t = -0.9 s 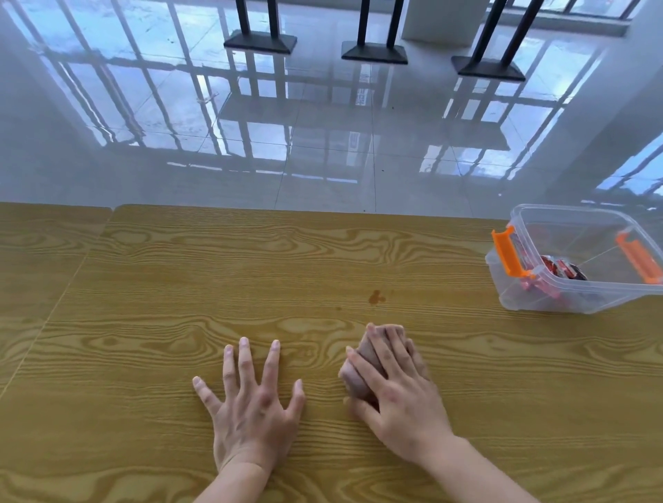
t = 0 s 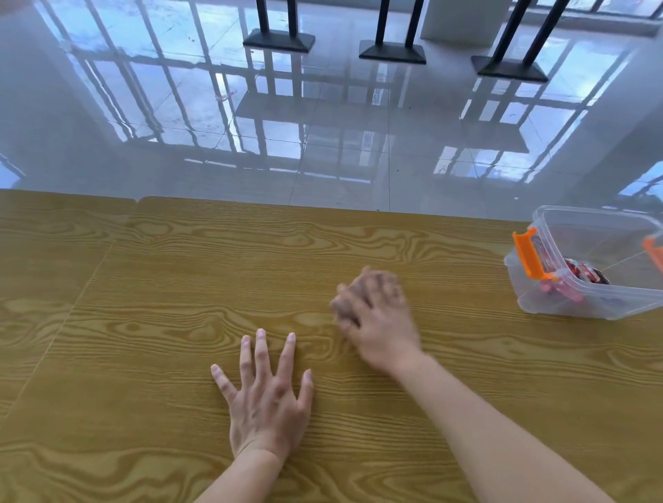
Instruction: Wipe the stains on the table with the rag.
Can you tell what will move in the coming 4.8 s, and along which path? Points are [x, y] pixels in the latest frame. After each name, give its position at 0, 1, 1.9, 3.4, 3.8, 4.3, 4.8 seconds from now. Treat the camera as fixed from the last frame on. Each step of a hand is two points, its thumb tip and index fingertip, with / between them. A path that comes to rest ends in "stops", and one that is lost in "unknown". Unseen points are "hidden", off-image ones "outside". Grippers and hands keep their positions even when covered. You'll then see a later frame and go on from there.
gray-brown rag: [360, 295] [400, 379] [428, 384] [369, 289] [262, 304] [255, 347] [225, 338]
left hand: [307, 371]/[290, 336] [305, 371]/[291, 339] [295, 371]/[288, 333] [175, 364]/[179, 335] [178, 365]/[174, 325] [181, 358]/[173, 321] [219, 373]/[211, 324]
right hand: [339, 317]/[343, 284] [381, 410]/[387, 368] [389, 401]/[411, 363] [346, 303]/[366, 274] [234, 325]/[247, 289] [251, 384]/[272, 327] [240, 357]/[226, 310]

